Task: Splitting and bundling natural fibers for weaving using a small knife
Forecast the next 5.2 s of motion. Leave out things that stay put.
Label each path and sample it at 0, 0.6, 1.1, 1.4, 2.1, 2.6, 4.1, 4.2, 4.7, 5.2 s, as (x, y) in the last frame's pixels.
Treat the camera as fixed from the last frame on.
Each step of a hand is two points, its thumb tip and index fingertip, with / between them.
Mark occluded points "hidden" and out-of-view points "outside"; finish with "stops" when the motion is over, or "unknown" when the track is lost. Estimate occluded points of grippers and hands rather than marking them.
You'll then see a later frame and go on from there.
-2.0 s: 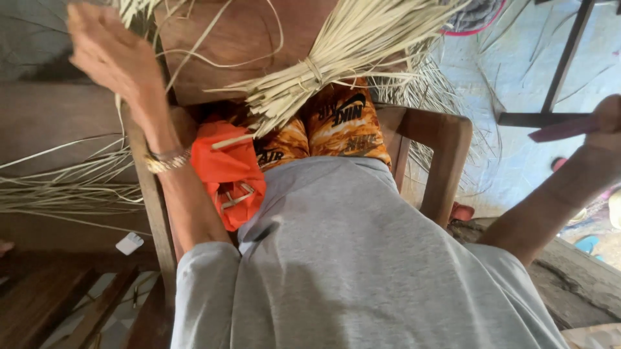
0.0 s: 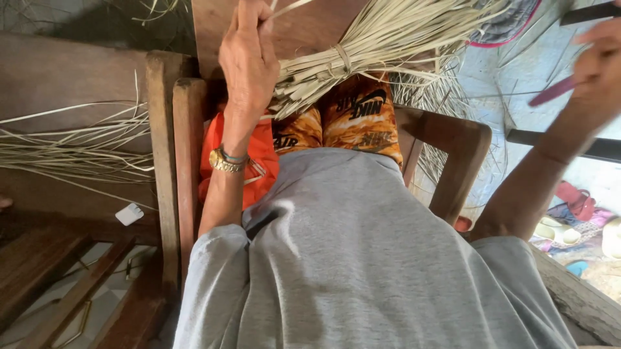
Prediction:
small knife with purple handle: (580, 80) (376, 57) (379, 66) (393, 87) (442, 62) (446, 58) (516, 71) (523, 76) (441, 56) (459, 69)
long pale fiber strip: (289, 8) (367, 45) (381, 55) (380, 60) (346, 44) (375, 22) (386, 30) (390, 24) (414, 48) (391, 47)
left hand: (262, 23)/(263, 17) (348, 63)/(351, 63) (363, 71)/(367, 81) (364, 70)/(364, 90) (250, 59)/(253, 74) (275, 43)/(279, 45) (253, 24)/(258, 39) (248, 13)/(251, 32) (429, 61)/(413, 66) (351, 54)/(359, 64)
right hand: (597, 37)/(584, 12) (378, 53)/(372, 78) (374, 65)/(378, 85) (395, 66)/(394, 91) (463, 25)/(444, 59) (451, 37)/(439, 72) (565, 34)/(525, 59) (572, 29)/(535, 56) (443, 53)/(428, 75) (467, 48)/(454, 76)

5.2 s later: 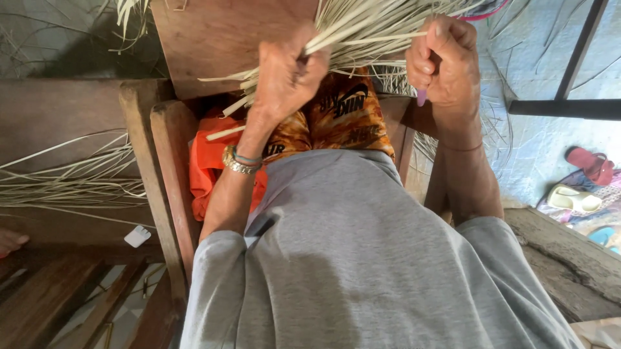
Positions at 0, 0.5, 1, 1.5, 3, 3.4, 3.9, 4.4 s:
small knife with purple handle: (428, 50) (446, 44) (425, 50) (476, 38) (445, 35) (484, 3) (522, 16) (424, 53)
long pale fiber strip: (354, 39) (328, 28) (366, 12) (371, 25) (402, 39) (396, 62) (344, 18) (365, 12)
left hand: (315, 51)/(324, 61) (256, 43)/(253, 55) (364, 29)/outside (367, 38)/(364, 43) (407, 68)/(394, 83) (400, 97)/(391, 108) (357, 54)/(364, 59) (389, 27)/(388, 25)
right hand: (433, 28)/(425, 58) (463, 14)/(446, 44) (426, 23)/(420, 54) outside/(458, 5) (431, 26)/(430, 30) outside outside (392, 42)/(393, 58)

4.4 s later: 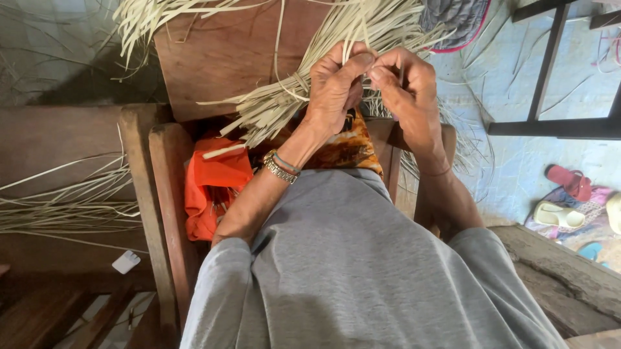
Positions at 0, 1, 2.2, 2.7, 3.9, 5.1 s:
small knife with purple handle: (402, 80) (422, 83) (417, 110) (414, 156) (444, 116) (433, 87)
long pale fiber strip: (349, 47) (375, 29) (371, 44) (355, 51) (334, 33) (369, 68)
left hand: (371, 59)/(370, 57) (387, 51)/(388, 63) (371, 33)/(371, 45) outside/(344, 14) (356, 42)/(361, 38) (392, 76)/(397, 71)
right hand: (374, 70)/(376, 84) (389, 77)/(390, 90) (381, 108)/(390, 121) (387, 152)/(388, 171) (420, 110)/(417, 128) (392, 88)/(382, 97)

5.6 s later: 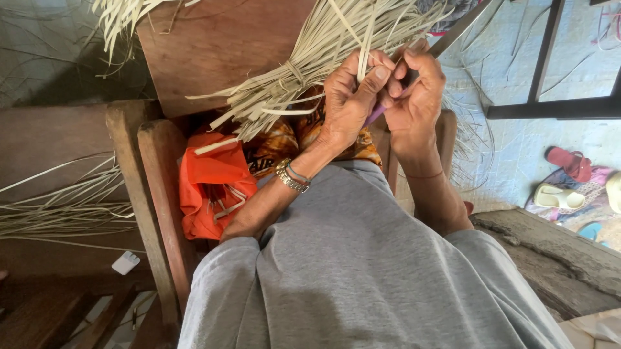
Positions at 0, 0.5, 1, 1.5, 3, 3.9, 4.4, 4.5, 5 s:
small knife with purple handle: (427, 58) (424, 55) (429, 54) (412, 70) (452, 51) (379, 51) (404, 44) (416, 44) (433, 48)
long pale fiber strip: (365, 58) (360, 64) (361, 70) (373, 69) (331, 76) (349, 58) (342, 70) (340, 73) (335, 52)
left hand: (386, 67)/(390, 68) (379, 81)/(382, 80) (373, 89)/(376, 88) (376, 83)/(375, 96) (321, 96)/(318, 108) (369, 66)/(372, 64) (357, 82)/(360, 93) (354, 85)/(357, 95) (355, 62)/(357, 64)
right hand: (403, 55)/(393, 72) (407, 49)/(402, 67) (423, 32)/(418, 41) (405, 74)/(401, 82) (455, 25)/(450, 63) (372, 52)/(393, 80) (398, 38)/(411, 69) (406, 31)/(418, 63) (386, 54)/(387, 37)

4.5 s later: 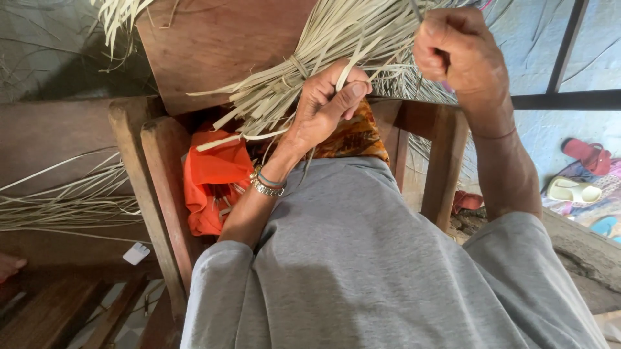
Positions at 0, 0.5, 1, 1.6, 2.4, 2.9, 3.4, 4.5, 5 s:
small knife with purple handle: (430, 39) (448, 43) (416, 65) (421, 106) (431, 96) (424, 69) (406, 73) (480, 68) hidden
long pale fiber strip: (347, 72) (342, 49) (347, 39) (360, 35) (370, 35) (372, 47) (386, 75) (376, 84) (325, 49)
left hand: (362, 86)/(364, 95) (363, 60)/(365, 62) (372, 46)/(373, 51) (356, 17)/(352, 27) (398, 58)/(399, 51) (395, 66)/(400, 64) (398, 80)/(393, 94) (369, 119)/(399, 117) (266, 66)/(283, 61)
right hand: (419, 25)/(431, 60) (397, 48)/(399, 31) (381, 67)/(380, 83) (387, 106)/(395, 119) (399, 93)/(397, 107) (419, 78)/(411, 68) (405, 76)/(412, 103) (474, 62)/(460, 81) unknown

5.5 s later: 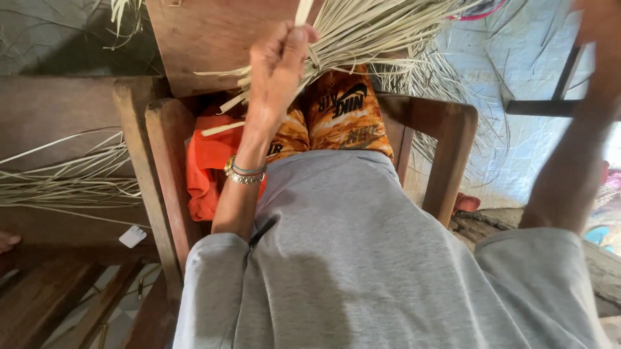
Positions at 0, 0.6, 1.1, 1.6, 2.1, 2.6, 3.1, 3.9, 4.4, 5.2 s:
small knife with purple handle: hidden (377, 54) (364, 51) (365, 74) (392, 91) (427, 61) (447, 56) (416, 61) (403, 55) (434, 47)
long pale fiber strip: (305, 12) (342, 29) (370, 40) (381, 61) (373, 112) (351, 83) (305, 64) (354, 27) (379, 41) (347, 71)
left hand: (296, 31)/(314, 42) (335, 52)/(351, 63) (350, 63)/(349, 77) (353, 85)/(353, 91) (352, 112)/(354, 137) (267, 104)/(262, 112) (152, 94)/(140, 115) (239, 43)/(248, 30) (387, 59)/(358, 79) (274, 84)/(279, 93)
right hand: (558, 1)/(547, 20) (371, 61)/(371, 75) (359, 59)/(350, 42) (358, 82)/(365, 90) (386, 103)/(392, 122) (432, 66)/(419, 93) (462, 46)/(438, 77) (426, 42)/(415, 69) (403, 58)/(402, 82) (448, 37)/(429, 75)

